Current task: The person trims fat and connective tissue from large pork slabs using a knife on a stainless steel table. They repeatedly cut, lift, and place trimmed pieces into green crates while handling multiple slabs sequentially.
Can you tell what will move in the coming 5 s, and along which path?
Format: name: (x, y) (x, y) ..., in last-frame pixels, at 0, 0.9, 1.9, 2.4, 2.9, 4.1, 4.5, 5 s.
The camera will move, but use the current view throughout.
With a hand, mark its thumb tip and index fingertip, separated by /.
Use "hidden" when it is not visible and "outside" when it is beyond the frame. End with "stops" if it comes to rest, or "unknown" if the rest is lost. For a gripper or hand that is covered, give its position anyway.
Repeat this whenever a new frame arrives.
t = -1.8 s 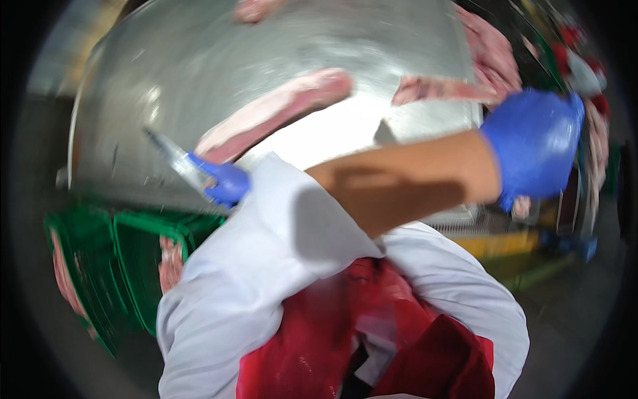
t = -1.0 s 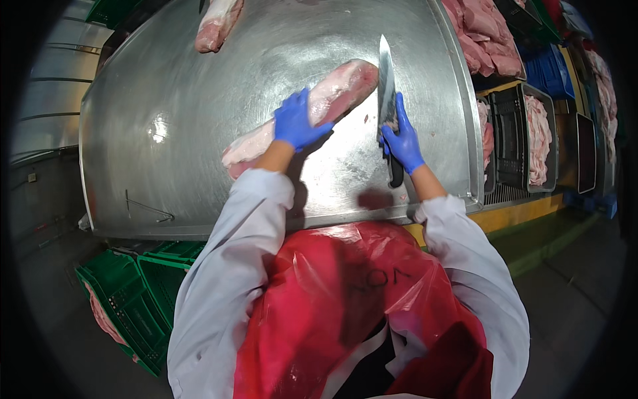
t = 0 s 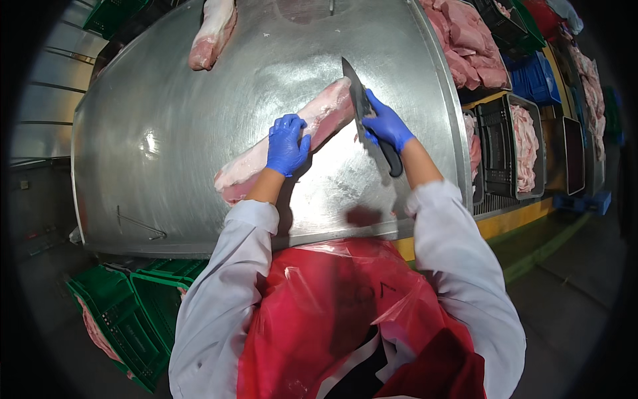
black-handled butcher knife: (363, 113) (358, 93) (352, 150) (319, 121) (326, 161) (312, 117) (311, 138) (312, 178)
wide pork fat strip: hidden hidden (317, 97) (316, 89) (290, 108) (292, 125) (290, 131) (275, 139)
left hand: (308, 137)/(304, 125) (336, 99)/(325, 101) (318, 82)/(315, 88) (319, 76)/(315, 82) (276, 85)/(273, 88) (291, 122)/(286, 113) (296, 115)/(295, 108) (276, 100)/(278, 90)
right hand: (365, 122)/(368, 93) (357, 107)/(368, 78) (353, 153)/(349, 120) (328, 135)/(321, 103) (341, 180)/(335, 155) (318, 129)/(314, 97) (315, 148)/(309, 117) (316, 185)/(311, 150)

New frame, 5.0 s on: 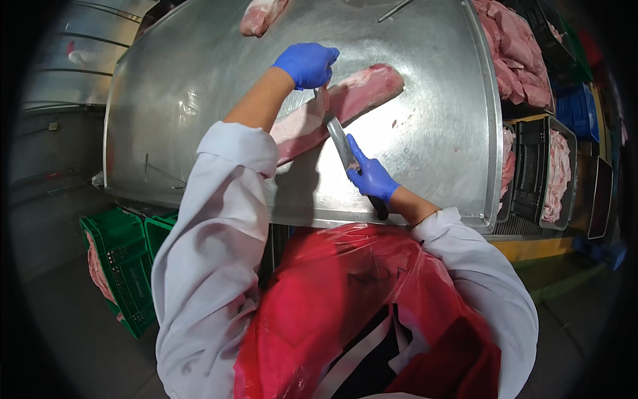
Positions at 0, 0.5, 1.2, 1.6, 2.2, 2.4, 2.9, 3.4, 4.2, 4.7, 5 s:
black-handled butcher knife: (346, 155) (323, 130) (303, 150) (292, 147) (247, 191) (275, 174) (480, 170) (418, 176) (395, 141) (418, 143) (401, 124)
wide pork fat strip: (317, 108) (295, 112) (251, 131) (227, 148) (152, 143) (119, 151) (386, 156) (369, 164) (367, 171) (375, 175) (380, 173)
left hand: (325, 70)/(328, 62) (309, 75)/(309, 67) (259, 84)/(255, 77) (234, 96)/(232, 88) (100, 28)/(95, 43) unknown
right hand: (348, 162)/(350, 127) (325, 135)/(327, 102) (308, 162)/(307, 128) (289, 149)/(289, 116) (264, 206)/(255, 182) (290, 192)/(282, 172) (475, 189)/(482, 173) (432, 201)/(429, 178) (411, 167)/(406, 146) (430, 169)/(430, 148) (411, 149)/(406, 126)

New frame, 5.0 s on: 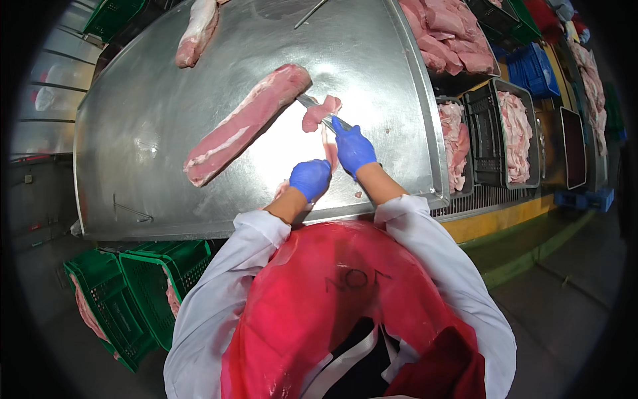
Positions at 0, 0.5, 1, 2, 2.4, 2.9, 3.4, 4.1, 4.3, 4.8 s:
black-handled butcher knife: (330, 120) (395, 128) (463, 153) (364, 121) (262, 89) (259, 95) (257, 125) (290, 121) (262, 108) (258, 98)
long pork loin slab: (247, 123) (247, 123) (247, 123) (247, 123) (247, 123) (239, 112) (240, 111) (238, 108) (240, 107) (241, 103)
wide pork fat strip: (319, 172) (270, 163) (320, 107) hidden hidden hidden hidden hidden hidden hidden
small lean pork piece: (319, 113) (358, 119) (380, 123) (196, 199) hidden hidden hidden hidden hidden hidden
left hand: (327, 175)/(321, 173) (251, 173)/(249, 171) (304, 105)/(312, 96) (196, 195)/(190, 189) (153, 238)/(137, 232) (210, 150)/(209, 145) (212, 150)/(214, 146) (243, 111)/(240, 109) (226, 109)/(227, 112) (236, 111)/(232, 114)
right hand: (345, 142)/(336, 121) (411, 155)/(407, 134) (476, 175)/(461, 167) (368, 146)/(369, 125) (269, 99)/(263, 72) (261, 105)/(261, 78) (259, 140)/(263, 113) (291, 140)/(302, 108) (261, 122)/(268, 94) (255, 109)/(263, 81)

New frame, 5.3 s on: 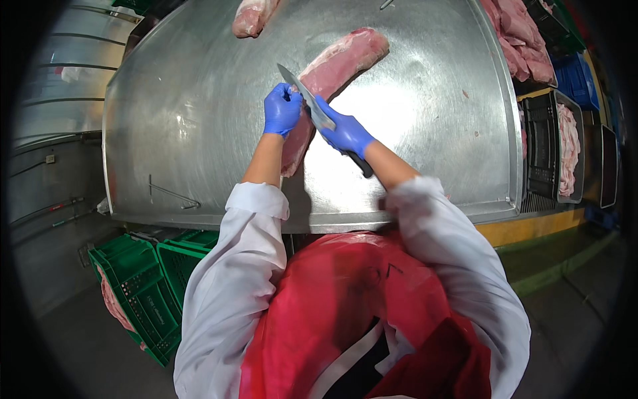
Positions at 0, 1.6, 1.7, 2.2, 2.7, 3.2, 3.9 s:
black-handled butcher knife: (319, 115) (264, 182) (269, 174) (299, 90) (298, 113) (282, 134) (285, 136)
long pork loin slab: (321, 84) (299, 106) (299, 106) (299, 106) (308, 100) (305, 94) (305, 93)
thin pork sinew strip: (294, 92) (165, 235) (166, 245) hidden hidden hidden hidden
left hand: (298, 88)/(297, 96) (132, 285)/(132, 277) (135, 299)/(135, 292) (276, 191)/(266, 188) (276, 165)/(272, 163) (264, 154)/(261, 154) (268, 152)/(264, 155)
right hand: (324, 130)/(320, 99) (283, 193)/(265, 166) (287, 186)/(270, 158) (310, 101)/(293, 74) (311, 126)/(300, 95) (300, 147)/(285, 118) (300, 150)/(288, 120)

